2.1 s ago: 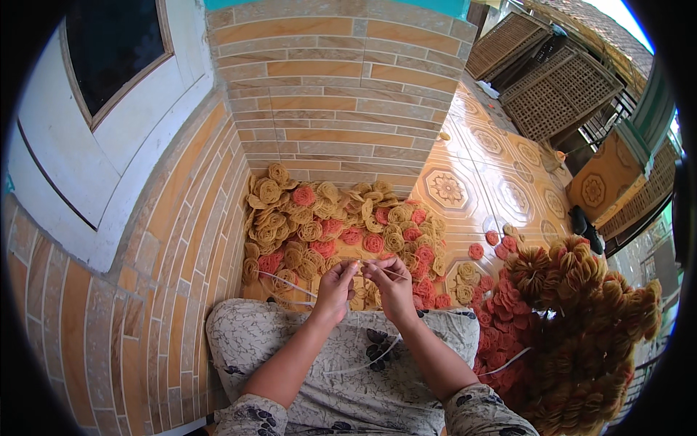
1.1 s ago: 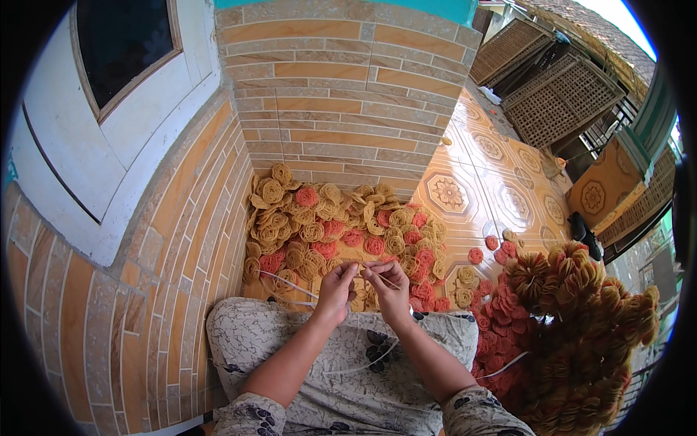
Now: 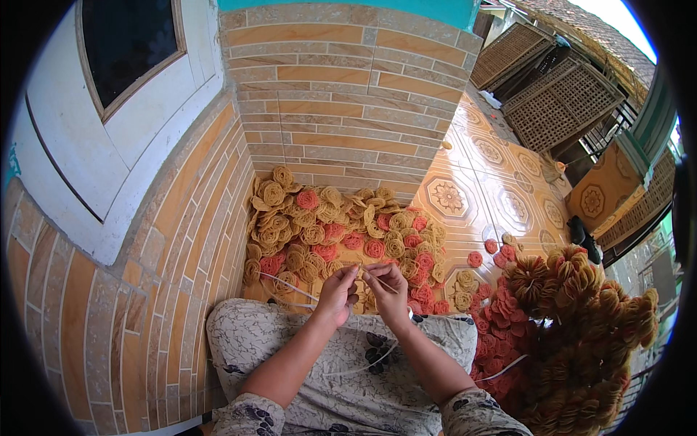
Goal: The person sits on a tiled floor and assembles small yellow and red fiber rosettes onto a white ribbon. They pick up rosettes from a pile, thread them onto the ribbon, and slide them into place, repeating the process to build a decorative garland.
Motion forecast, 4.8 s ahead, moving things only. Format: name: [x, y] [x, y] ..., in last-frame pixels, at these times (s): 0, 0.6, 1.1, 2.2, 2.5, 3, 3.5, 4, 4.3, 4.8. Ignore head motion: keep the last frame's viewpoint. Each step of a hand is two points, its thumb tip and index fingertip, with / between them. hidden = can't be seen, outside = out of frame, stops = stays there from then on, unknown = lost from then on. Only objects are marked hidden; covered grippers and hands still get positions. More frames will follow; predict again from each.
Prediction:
white ribbon: [292, 288] [293, 287] [293, 288] [295, 290] [296, 289] [298, 291] [388, 261] [369, 247] [365, 248] [353, 307]
thin wooden needle: [379, 280] [378, 280] [379, 281] [394, 260] [395, 259] [394, 264] [487, 246] [486, 243] [480, 244] [377, 277]
left hand: [354, 266]/[355, 271] [347, 263]/[364, 268] [354, 268]/[363, 269] [371, 278]/[373, 279] [373, 278]/[375, 285] [375, 283]/[379, 291] [304, 269]/[302, 278] [247, 235]/[250, 247] [226, 227]/[233, 229] [372, 286]/[372, 280]
right hand: [367, 275]/[372, 275] [364, 278]/[368, 276] [365, 279]/[368, 278] [389, 261]/[388, 267] [394, 258]/[392, 264] [398, 257]/[393, 260] [497, 240]/[492, 239] [494, 243]/[489, 241] [478, 239]/[476, 243] [385, 258]/[392, 262]

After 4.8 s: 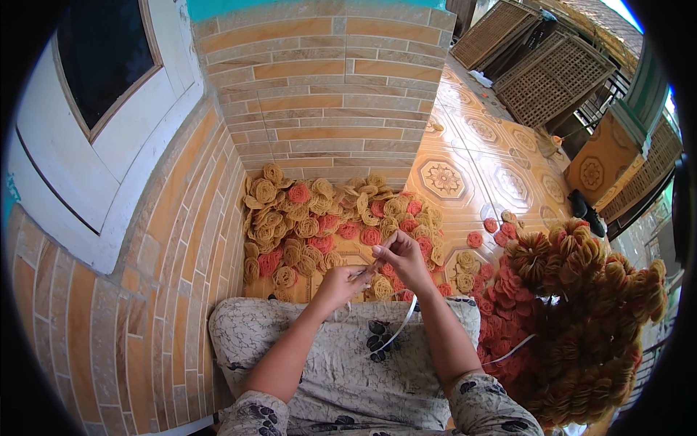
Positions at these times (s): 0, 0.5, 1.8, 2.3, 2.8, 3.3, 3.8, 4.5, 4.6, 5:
thin wooden needle: [372, 265] [328, 258] [353, 273] [346, 271] [372, 261] [369, 254] [369, 251] [365, 249] stops
yellow fiber rosette: [381, 288] [381, 288] [380, 233] [350, 269] [361, 277] [357, 270] [357, 268] [353, 267] stops
yellow fiber rosette: hidden hidden hidden hidden hidden hidden [390, 239] [358, 261] stops
yellow fiber rosette: hidden hidden hidden hidden hidden hidden hidden hidden [390, 231] [372, 230]
left hand: [368, 274]/[369, 268] [338, 259]/[341, 257] [360, 275]/[359, 273] [356, 275]/[354, 272] [358, 281]/[353, 278] [356, 275]/[353, 274] [355, 275]/[353, 273] stops
right hand: [378, 245]/[386, 249] [379, 284]/[372, 268] [394, 230]/[391, 232] [386, 250]/[389, 250] [397, 251]/[401, 249] [397, 239]/[399, 233] [393, 248]/[397, 233] [379, 248]/[379, 242] [388, 237]/[390, 229] [375, 240]/[381, 240]

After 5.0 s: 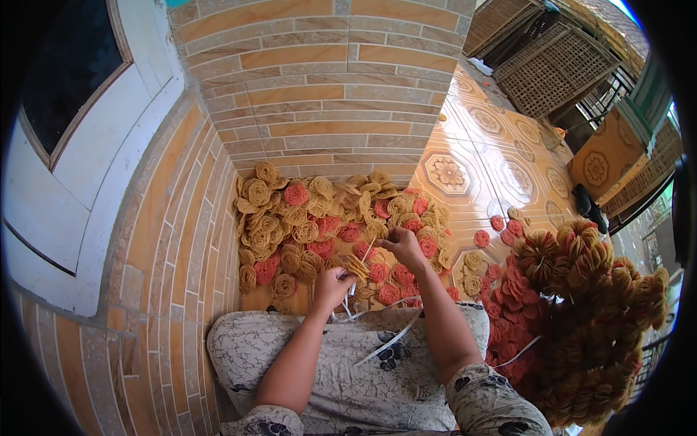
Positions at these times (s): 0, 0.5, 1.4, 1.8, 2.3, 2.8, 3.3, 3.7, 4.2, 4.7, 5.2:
white ribbon: [348, 305] [351, 306] [353, 307] [352, 307] [353, 309] [351, 309] [353, 309] [351, 309] [353, 316] [334, 311] [333, 314]
thin wooden needle: [367, 252] [366, 254] [370, 255] [374, 257] [378, 257] [373, 261] [378, 255] [373, 258] [364, 259] [356, 262] [358, 257]
yellow fiber rosette: [355, 270] [357, 269] [361, 270] [362, 272] [365, 274] [364, 272] [367, 270] [366, 270] [357, 295] [351, 300] [347, 301]
yellow fiber rosette: [376, 231] [376, 232] [367, 262] [367, 265] [371, 266] [370, 265] [373, 263] [372, 262] hidden hidden hidden
yellow fiber rosette: hidden hidden hidden [382, 242] [373, 263] [372, 263] [375, 260] [374, 259] hidden hidden hidden
red fiber rosette: hidden hidden hidden hidden hidden hidden hidden hidden [372, 266] [370, 251] [351, 270]
right hand: [378, 242]/[385, 241] [378, 242]/[385, 240] [403, 273]/[395, 265] [390, 243]/[393, 239] [401, 241]/[404, 235] [404, 254]/[412, 249] [398, 240]/[400, 240] [389, 243]/[392, 243] [371, 246]/[378, 241] [377, 251]/[381, 247] [370, 263]/[375, 257]

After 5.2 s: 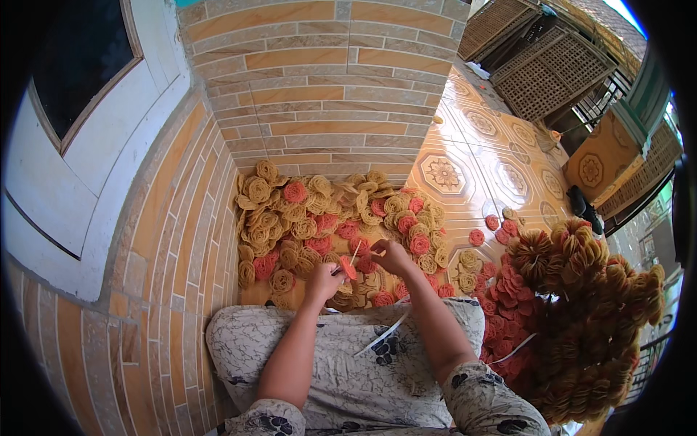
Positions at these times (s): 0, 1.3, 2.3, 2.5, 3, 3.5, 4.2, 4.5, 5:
thin wooden needle: [355, 254] [356, 267] [369, 267] [366, 268] [369, 260] [369, 266] [364, 258] stops
red fiber rosette: [348, 267] [357, 273] [354, 296] [353, 295] [355, 293] [356, 293] [355, 288] stops
red fiber rosette: [366, 264] [366, 259] [357, 292] [357, 292] [358, 290] [359, 290] hidden hidden hidden
yellow fiber rosette: hidden hidden [385, 250] [382, 246] [358, 277] [361, 275] stops
yellow fiber rosette: hidden hidden hidden hidden hidden [383, 250] [393, 234] [394, 234] [385, 246]
left hand: [348, 273]/[346, 277] [358, 277]/[357, 280] [361, 280]/[361, 280] [360, 279]/[359, 279] [360, 277]/[360, 279] [361, 279]/[361, 280] [357, 273]/[358, 274] stops
right hand: [367, 260]/[371, 254] [376, 256]/[377, 252] [390, 253]/[393, 249] [387, 244]/[391, 245] [402, 262]/[408, 254] [392, 245]/[394, 245] [398, 234]/[398, 227] [396, 234]/[396, 230] [385, 242]/[385, 234]

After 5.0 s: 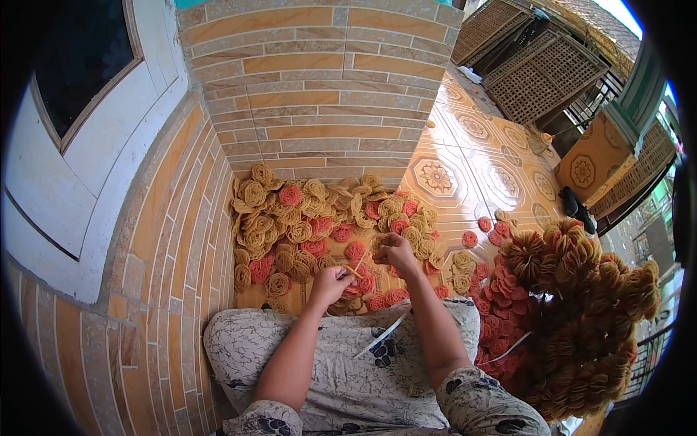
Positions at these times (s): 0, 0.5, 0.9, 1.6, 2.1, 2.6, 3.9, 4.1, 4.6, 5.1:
white ribbon: hidden hidden hidden [328, 311] [336, 308] [333, 304] [346, 289] stops
thin wooden needle: [360, 261] [361, 260] [364, 257] [361, 261] [356, 274] [342, 270] [360, 259] [359, 252] [366, 258] [364, 251]
yellow fiber rosette: [379, 249] [379, 250] [372, 249] [371, 240] [372, 242] [346, 262] [349, 267] stops
yellow fiber rosette: hidden hidden hidden hidden hidden hidden [379, 265] [376, 260] [371, 242] [356, 258]
right hand: [379, 245]/[379, 236] [380, 250]/[378, 242] [374, 248]/[370, 240] [374, 244]/[370, 234] [373, 244]/[368, 230] [362, 260]/[349, 251] [375, 241]/[374, 242] [373, 264]/[377, 259] [379, 248]/[384, 241] [381, 259]/[381, 246]

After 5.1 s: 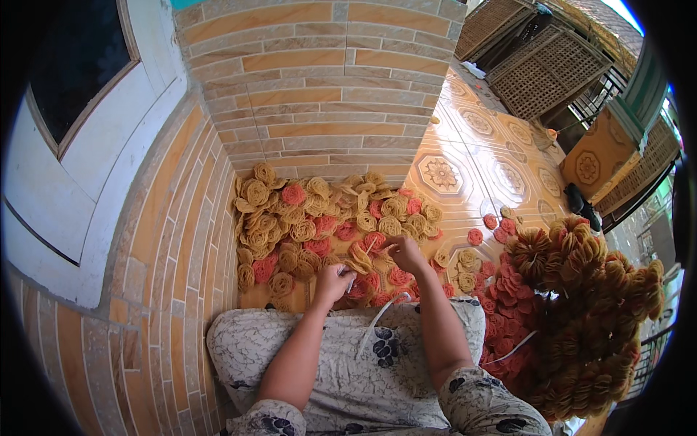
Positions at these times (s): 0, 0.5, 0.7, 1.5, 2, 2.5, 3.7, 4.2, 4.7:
white ribbon: [350, 287] [352, 286] [351, 286] [353, 289] [351, 286] [351, 286] [349, 288] [352, 286] [334, 302]
yellow fiber rosette: hidden [378, 232] [377, 233] [383, 241] [364, 255] [364, 254] [365, 255] [364, 253] [361, 250]
yellow fiber rosette: hidden hidden hidden hidden [385, 229] [381, 229] [379, 236] [378, 232] [365, 243]
left hand: [355, 273]/[353, 274] [357, 272]/[355, 272] [357, 271]/[357, 271] [358, 276]/[357, 276] [357, 272]/[356, 272] [356, 271]/[356, 271] [356, 273]/[354, 274] [357, 272]/[358, 272] [346, 260]/[344, 252]
right hand: [385, 258]/[386, 244] [385, 239]/[385, 247] [384, 241]/[384, 247] [393, 236]/[394, 238] [387, 235]/[392, 221] [387, 226]/[381, 229] [386, 236]/[388, 235] [387, 233]/[389, 231] [371, 239]/[373, 238]

